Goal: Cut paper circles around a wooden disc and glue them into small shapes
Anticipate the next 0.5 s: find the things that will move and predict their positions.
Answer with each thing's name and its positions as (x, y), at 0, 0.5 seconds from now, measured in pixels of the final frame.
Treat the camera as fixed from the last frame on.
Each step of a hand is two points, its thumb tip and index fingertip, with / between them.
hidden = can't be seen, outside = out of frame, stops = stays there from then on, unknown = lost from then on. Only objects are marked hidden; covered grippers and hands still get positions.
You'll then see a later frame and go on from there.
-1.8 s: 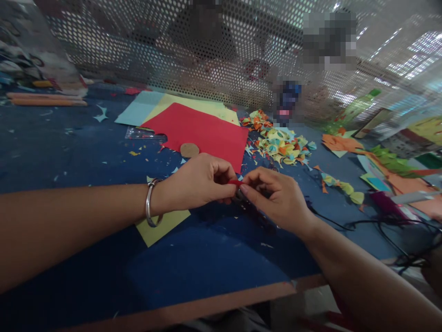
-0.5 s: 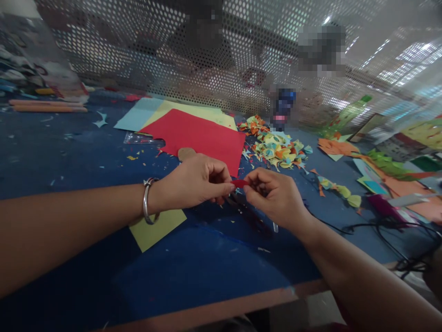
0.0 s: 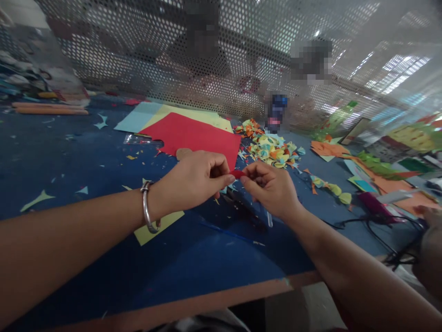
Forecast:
small red paper circle: (237, 173) (229, 184)
left hand: (236, 179)/(224, 186) (226, 191)/(216, 198)
right hand: (241, 179)/(245, 183) (235, 187)/(237, 189)

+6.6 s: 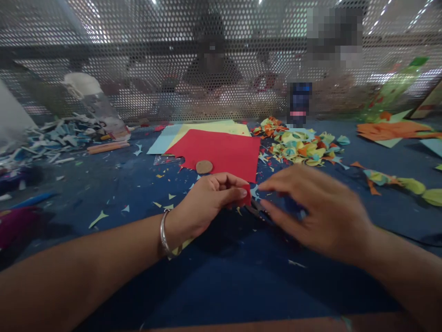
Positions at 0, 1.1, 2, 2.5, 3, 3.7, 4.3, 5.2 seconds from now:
small red paper circle: (246, 195) (254, 194) (251, 195) (251, 194) (251, 198) (257, 183) (254, 187) (252, 193)
left hand: (251, 192)/(246, 190) (259, 199)/(253, 194) (253, 198)/(252, 200) (260, 204)/(252, 194) (261, 205)/(249, 195) (242, 198)/(244, 190) (246, 189)/(247, 191) (253, 191)/(251, 190)
right hand: (263, 206)/(256, 197) (257, 198)/(259, 201) (256, 197)/(256, 200) (257, 195)/(257, 201) (256, 197)/(260, 204) (264, 183)/(267, 189) (263, 189)/(262, 192) (262, 194)/(259, 197)

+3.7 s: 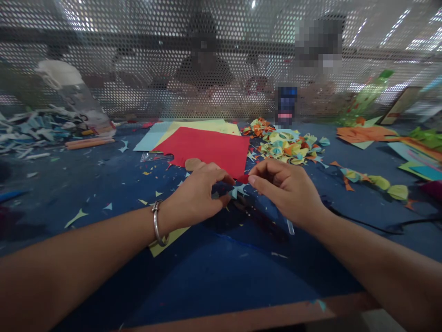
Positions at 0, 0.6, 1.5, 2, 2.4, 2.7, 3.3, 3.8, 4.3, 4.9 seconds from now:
small red paper circle: (243, 179) (240, 183) (238, 188) (236, 185) (236, 181) (238, 181) (238, 184) (234, 184) (237, 187) (226, 172)
small light blue paper circle: hidden (232, 179) (239, 182) (236, 180) (237, 173) (239, 175) (237, 179) (234, 180) (241, 177) (229, 164)
left hand: (229, 194)/(232, 186) (232, 185)/(233, 187) (239, 186)/(237, 186) (238, 183)/(232, 186) (236, 177)/(234, 181) (234, 178)/(234, 182) (241, 188)/(231, 175) (235, 189)/(226, 178) (238, 187)/(240, 180) (228, 174)/(226, 166)
right hand: (250, 179)/(252, 184) (248, 184)/(248, 187) (247, 189)/(245, 192) (244, 187)/(241, 189) (241, 189)/(244, 182) (240, 188)/(241, 186) (243, 187)/(246, 190) (243, 184)/(243, 191) (250, 178)/(252, 186) (292, 183)/(299, 188)

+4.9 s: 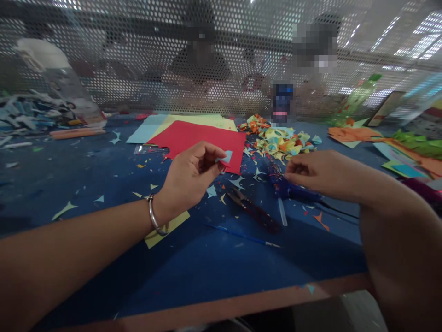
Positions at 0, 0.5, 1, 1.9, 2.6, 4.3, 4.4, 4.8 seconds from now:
small red paper circle: (224, 164) (226, 165) (225, 166) (232, 171) (233, 171) (231, 168) (229, 167) (228, 176)
small light blue paper circle: (227, 157) (229, 159) (228, 157) (235, 162) (235, 162) (233, 160) (231, 161) (230, 169)
blue hot glue gun: (289, 188) (286, 186) (298, 153) (295, 167) (298, 169) (286, 166) (284, 171) (281, 186)
left hand: (226, 167)/(224, 158) (227, 168)/(225, 160) (225, 167)/(224, 160) (235, 172)/(231, 167) (232, 172)/(231, 166) (234, 170)/(230, 158) (234, 169)/(231, 164) (234, 176)/(230, 173)
right hand: (287, 177)/(293, 182) (293, 190)/(291, 184) (279, 171)/(301, 180) (277, 182)/(272, 182) (279, 182)/(274, 176) (280, 176)/(273, 171) unknown

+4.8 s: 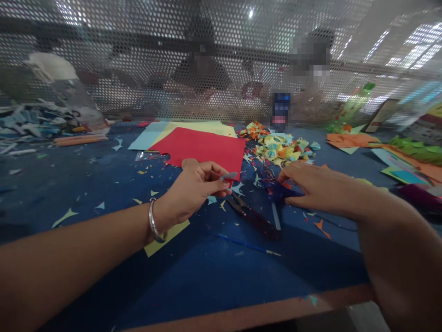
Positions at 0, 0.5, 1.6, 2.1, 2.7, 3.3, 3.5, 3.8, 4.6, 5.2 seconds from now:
small red paper circle: (228, 183) (232, 189) (237, 184) hidden hidden hidden hidden hidden (236, 182) (235, 181)
small light blue paper circle: (230, 176) (234, 187) (238, 186) (237, 186) (234, 186) (237, 179) stops
left hand: (234, 183)/(230, 180) (241, 194)/(235, 191) (240, 191)/(240, 188) (238, 187)/(231, 194) (238, 191)/(231, 193) (236, 176)/(235, 183) (238, 177)/(236, 182) (237, 177)/(236, 178) (238, 183)/(237, 178) (237, 182)/(238, 177)
right hand: (287, 195)/(283, 185) (245, 193)/(243, 190) (246, 189)/(244, 193) (243, 188)/(242, 194) (244, 189)/(244, 195) (247, 181)/(245, 185) (246, 181)/(244, 185) (241, 187)/(240, 186) stops

